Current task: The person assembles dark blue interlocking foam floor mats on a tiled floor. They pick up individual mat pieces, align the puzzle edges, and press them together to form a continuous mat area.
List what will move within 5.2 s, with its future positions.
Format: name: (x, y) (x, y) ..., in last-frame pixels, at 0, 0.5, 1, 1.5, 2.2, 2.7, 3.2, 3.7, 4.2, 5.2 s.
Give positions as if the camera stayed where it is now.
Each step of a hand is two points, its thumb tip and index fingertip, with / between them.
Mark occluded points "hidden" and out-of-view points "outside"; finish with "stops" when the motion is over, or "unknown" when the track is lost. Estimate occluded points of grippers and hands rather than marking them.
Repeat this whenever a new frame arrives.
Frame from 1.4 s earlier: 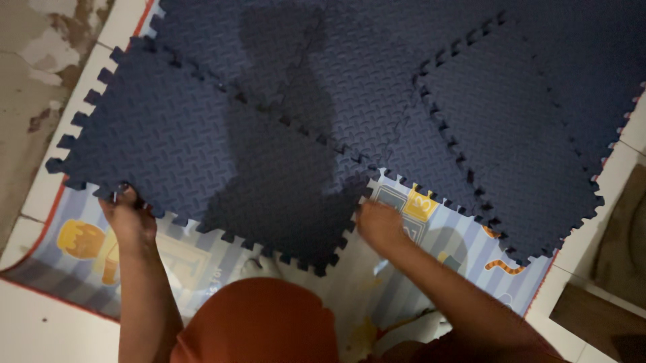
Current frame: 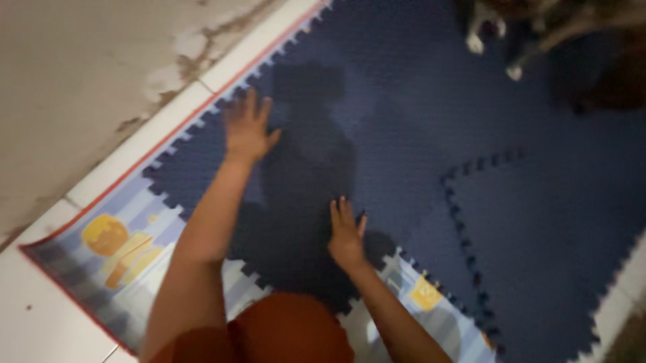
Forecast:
dark blue interlocking foam mat piece: (273, 212) (269, 122) stops
dark blue interlocking foam mat piece: (525, 260) (525, 260) (522, 242) (538, 254) (469, 294) (485, 307) (477, 325) (438, 321) (441, 296) (426, 266)
left hand: (279, 141)/(265, 108) (310, 159)/(297, 122) (336, 183)/(342, 159) (389, 193)/(390, 178) (357, 235)/(347, 213) (380, 217)/(362, 217) (403, 165)/(386, 155) (353, 218)/(344, 207) (393, 209)/(378, 184) (389, 200)/(398, 166)
right hand: (338, 234)/(334, 199) (503, 278)/(531, 268) (495, 335)/(502, 341) (520, 352)/(518, 344) outside outside outside outside outside (495, 304)/(510, 288)

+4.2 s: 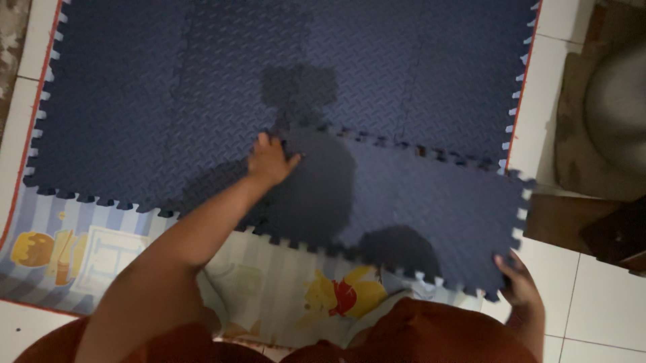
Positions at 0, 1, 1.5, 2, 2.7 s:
dark blue interlocking foam mat piece: (396, 210) (371, 187) (386, 187) stops
left hand: (302, 159)/(277, 144) (292, 154)/(276, 115) (250, 129)/(215, 114) (240, 147)/(206, 136) (218, 135)/(183, 126)
right hand: (497, 255)/(497, 246) (476, 169)/(482, 144) (429, 161)/(422, 133) (322, 159)/(299, 137) (274, 182)/(254, 164)

